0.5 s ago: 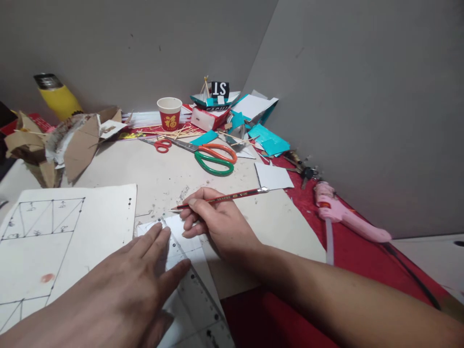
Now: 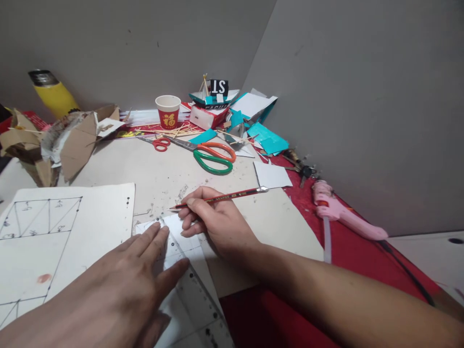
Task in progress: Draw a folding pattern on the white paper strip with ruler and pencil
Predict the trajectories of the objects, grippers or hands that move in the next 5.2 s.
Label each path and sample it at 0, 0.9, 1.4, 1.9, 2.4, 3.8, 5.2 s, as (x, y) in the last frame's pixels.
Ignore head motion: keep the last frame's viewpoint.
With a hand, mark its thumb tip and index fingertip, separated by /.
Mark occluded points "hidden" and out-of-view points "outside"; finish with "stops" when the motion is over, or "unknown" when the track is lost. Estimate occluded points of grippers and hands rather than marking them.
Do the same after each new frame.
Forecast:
red pencil: (220, 198) (222, 200) (212, 211) (208, 212) (208, 212) (212, 213) (215, 225)
right hand: (184, 198)/(184, 206) (182, 205)/(185, 210) (177, 220)/(177, 222) (176, 219)/(175, 223) (176, 221)/(176, 225) (179, 223)/(180, 229) (185, 239)/(191, 243)

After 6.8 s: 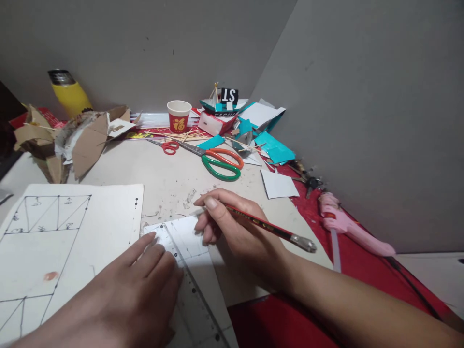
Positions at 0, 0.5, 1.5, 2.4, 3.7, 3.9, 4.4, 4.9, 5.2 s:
red pencil: (254, 220) (258, 221) (237, 239) (278, 198) (330, 185) (338, 214) (274, 236) (290, 239) (336, 234)
clear plastic ruler: (194, 288) (192, 286) (195, 284) (216, 240) (158, 261) (155, 262) (188, 273) (182, 279) (168, 267)
left hand: (168, 301)/(181, 291) (155, 267)/(157, 265) (155, 254)/(160, 232) (167, 221)/(165, 208) (170, 251)/(168, 200) (162, 253)/(164, 196) (181, 308)/(178, 215) (186, 280)/(182, 210) (170, 263)/(172, 202)
right hand: (202, 199)/(194, 209) (209, 201)/(190, 217) (193, 216)/(191, 211) (221, 183)/(223, 172) (250, 158)/(238, 160) (268, 173)/(248, 175) (230, 214)/(218, 204) (233, 214)/(222, 206) (260, 202)/(241, 192)

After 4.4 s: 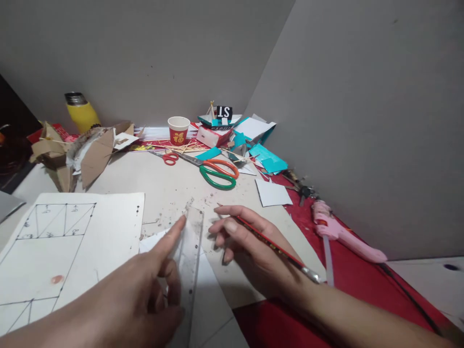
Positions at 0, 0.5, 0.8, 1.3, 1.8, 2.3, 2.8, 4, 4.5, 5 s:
red pencil: (265, 240) (277, 242) (312, 235) (265, 234) (261, 235) (259, 240) (256, 249) (253, 250) (254, 251) (249, 271)
clear plastic ruler: (186, 276) (181, 280) (168, 270) (172, 283) (174, 286) (173, 283) (174, 282) (178, 282) stops
left hand: (180, 307)/(178, 221) (184, 279)/(181, 217) (170, 265)/(172, 209) (175, 280)/(173, 220) (180, 274)/(200, 236) (179, 279)/(184, 232) (177, 281)/(187, 231) (183, 282)/(189, 228) (184, 280)/(188, 227) (170, 277)/(178, 221)
right hand: (225, 220)/(215, 211) (226, 219)/(218, 213) (249, 208)/(234, 200) (224, 216)/(215, 212) (223, 218)/(213, 213) (222, 222)/(211, 217) (215, 233)/(209, 222) (213, 233)/(206, 223) (215, 234)/(207, 222) (215, 260)/(206, 231)

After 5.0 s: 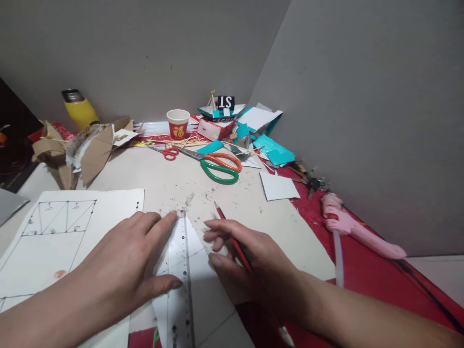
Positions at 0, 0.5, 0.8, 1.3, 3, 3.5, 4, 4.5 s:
red pencil: (249, 268) (215, 297) (206, 295) (268, 243) (250, 300) (250, 294) (250, 291) (257, 291)
clear plastic ruler: (180, 278) (188, 301) (192, 304) (235, 241) (197, 272) (195, 268) (195, 267) (195, 264)
white paper strip: (199, 298) (183, 318) (181, 334) (207, 295) (210, 261) stops
left hand: (169, 273)/(177, 217) (172, 268)/(171, 225) (170, 261)/(175, 211) (155, 235)/(161, 201) unknown
right hand: (213, 256)/(204, 227) (189, 328)/(185, 240) (187, 304)/(185, 231) (232, 234)/(221, 198) (239, 290)/(214, 266) (247, 293)/(215, 273) (251, 290)/(217, 271) (253, 284)/(222, 267)

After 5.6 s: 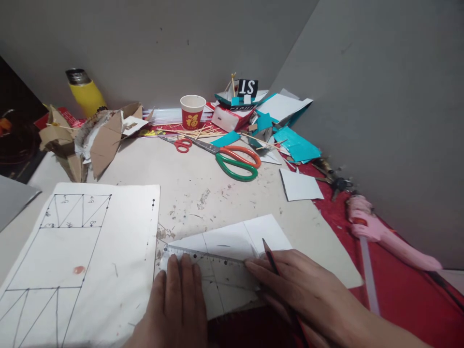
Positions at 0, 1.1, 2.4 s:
red pencil: (283, 290) (269, 266) (296, 300)
white paper strip: (229, 261) (226, 268) (236, 270)
left hand: (219, 319)/(197, 269) (218, 318)/(198, 269) (213, 326)/(200, 278)
right hand: (275, 288)/(245, 270) (257, 253)/(233, 229) (277, 295)/(252, 275)

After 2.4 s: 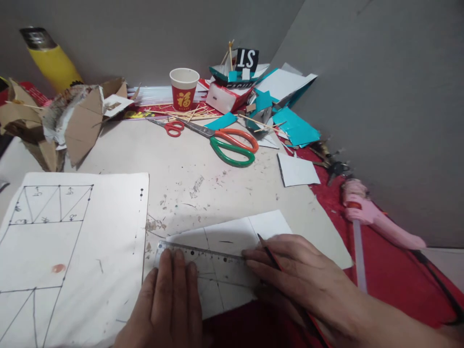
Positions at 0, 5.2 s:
right hand: (270, 282)/(245, 264) (280, 296)/(243, 276)

